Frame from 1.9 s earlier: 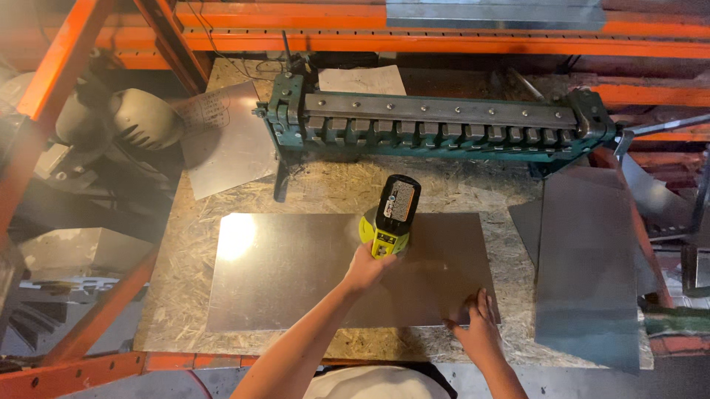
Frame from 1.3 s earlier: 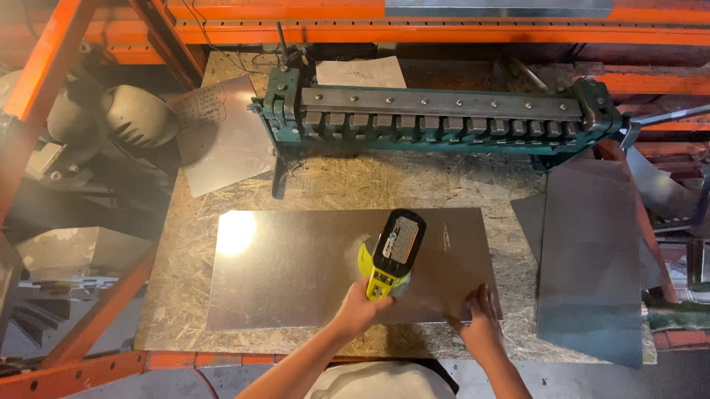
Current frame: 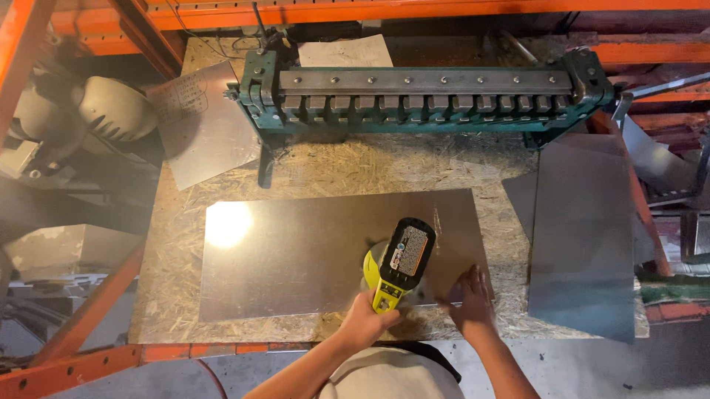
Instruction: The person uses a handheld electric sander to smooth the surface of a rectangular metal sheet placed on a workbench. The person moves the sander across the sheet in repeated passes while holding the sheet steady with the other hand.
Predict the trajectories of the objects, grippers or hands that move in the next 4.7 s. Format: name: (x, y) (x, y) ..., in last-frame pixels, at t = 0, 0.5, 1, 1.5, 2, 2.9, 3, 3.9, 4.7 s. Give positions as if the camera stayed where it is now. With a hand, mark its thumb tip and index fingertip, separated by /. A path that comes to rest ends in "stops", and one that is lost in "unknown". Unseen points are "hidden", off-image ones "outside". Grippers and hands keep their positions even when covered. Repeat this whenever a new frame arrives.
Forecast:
yellow-green and black cordless sander: (399, 265) (403, 235) (414, 207) (423, 191) (441, 189) (483, 197) (483, 202) (480, 245) (476, 245)
left hand: (397, 317)/(390, 313) (405, 282)/(406, 271) (416, 251)/(415, 246) (431, 233)/(428, 229) (445, 233)/(441, 226) (480, 242)/(477, 237) (479, 246)/(475, 243) (472, 294)/(469, 286) (469, 292)/(466, 283)
right hand: (439, 300)/(465, 268) (444, 299)/(460, 277) (460, 294)/(460, 276) (462, 301)/(475, 276) (463, 303)/(475, 280) (473, 309)/(479, 285) (476, 309)/(480, 287) (485, 322)/(483, 299) (482, 322)/(479, 299)

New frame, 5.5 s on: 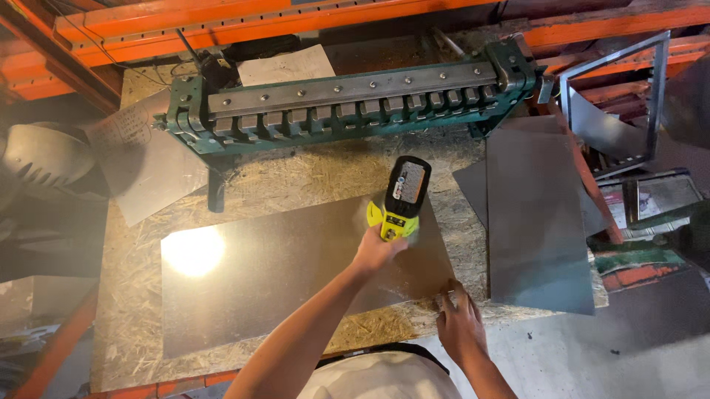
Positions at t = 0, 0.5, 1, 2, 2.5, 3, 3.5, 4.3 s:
yellow-green and black cordless sander: (401, 201) (396, 213) (402, 256) (351, 235) (347, 210) (340, 235) (313, 267) (292, 246)
left hand: (406, 243)/(406, 233) (398, 259)/(396, 255) (396, 307)/(399, 298) (357, 284)/(355, 280) (356, 256)/(354, 252) (346, 283)/(346, 276) (320, 318)/(316, 315) (306, 294)/(302, 291)
right hand: (445, 315)/(442, 288) (441, 316)/(442, 288) (435, 309)/(442, 283) (439, 301)/(440, 291) (433, 303)/(439, 293) (424, 296)/(433, 269) (434, 296)/(427, 260) (426, 295)/(429, 266)

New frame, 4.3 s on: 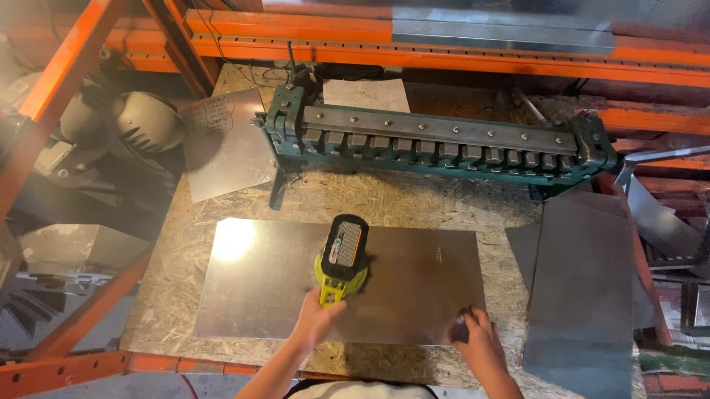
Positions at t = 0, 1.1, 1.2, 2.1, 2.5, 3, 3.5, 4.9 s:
yellow-green and black cordless sander: (342, 258) (343, 225) (338, 227) (316, 266) (314, 283) (290, 281) (291, 248) (269, 235)
left hand: (345, 308)/(341, 305) (346, 268)/(345, 264) (341, 272)/(339, 269) (320, 317)/(312, 317) (316, 337)/(306, 337) (299, 332)/(291, 332) (302, 296)/(294, 296) (283, 277)/(272, 281)

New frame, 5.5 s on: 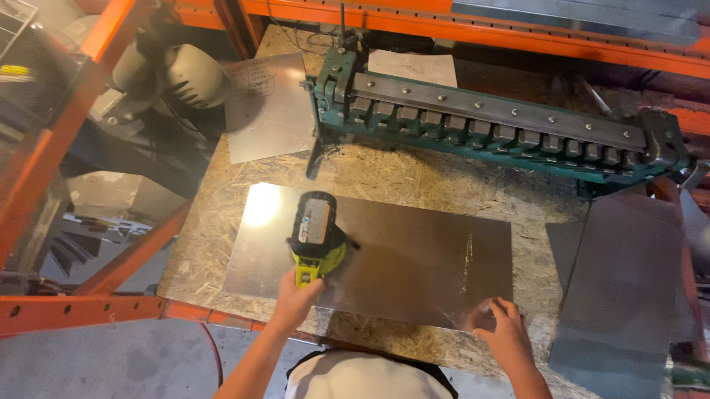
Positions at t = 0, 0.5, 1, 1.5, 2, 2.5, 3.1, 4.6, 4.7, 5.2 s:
yellow-green and black cordless sander: (316, 237) (310, 263) (281, 255) (273, 228) (279, 204) (281, 188) (255, 192) (290, 258) (295, 259) (321, 265)
left hand: (320, 284)/(315, 284) (307, 315)/(298, 315) (285, 302)/(277, 303) (281, 275)/(270, 276) (288, 246)/(279, 248) (289, 228)/(282, 229) (266, 234)/(257, 236) (294, 310)/(283, 310) (299, 310)/(290, 310) (318, 318)/(309, 317)

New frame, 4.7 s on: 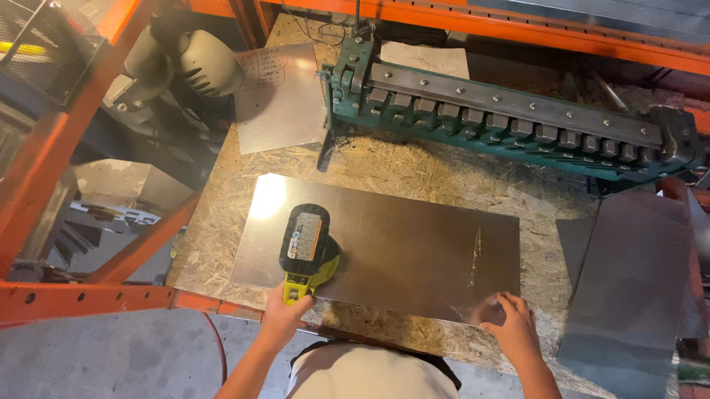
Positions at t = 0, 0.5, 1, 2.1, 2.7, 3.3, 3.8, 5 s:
yellow-green and black cordless sander: (308, 250) (334, 257) (355, 248) (368, 196) (372, 221) (343, 248) (297, 247) (264, 213)
left hand: (312, 302)/(303, 301) (331, 310)/(322, 308) (354, 301)/(339, 299) (371, 241)/(365, 242) (368, 270)/(361, 268) (338, 298)/(326, 299) (304, 295)/(299, 295) (278, 258)/(268, 261)

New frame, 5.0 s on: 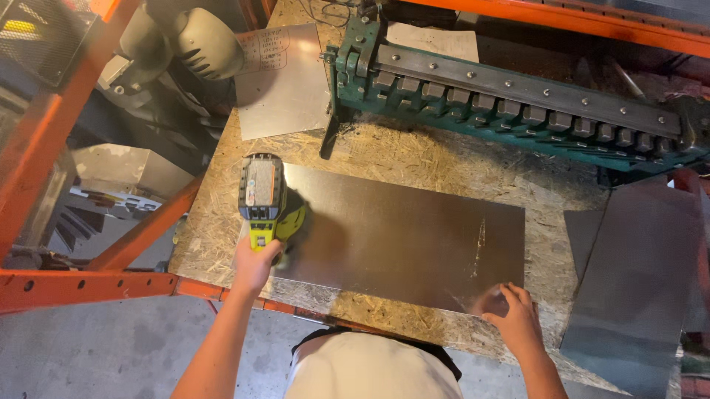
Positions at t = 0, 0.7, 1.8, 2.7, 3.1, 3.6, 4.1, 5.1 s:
yellow-green and black cordless sander: (266, 201) (293, 173) (360, 202) (381, 242) (381, 248) (385, 246) (401, 228) (445, 196)
left hand: (280, 247)/(270, 249) (304, 217)/(295, 216) (364, 250)/(358, 248) (378, 295)/(367, 292) (381, 299)/(371, 297) (393, 301)/(382, 298) (415, 281)/(413, 279) (447, 246)/(440, 245)

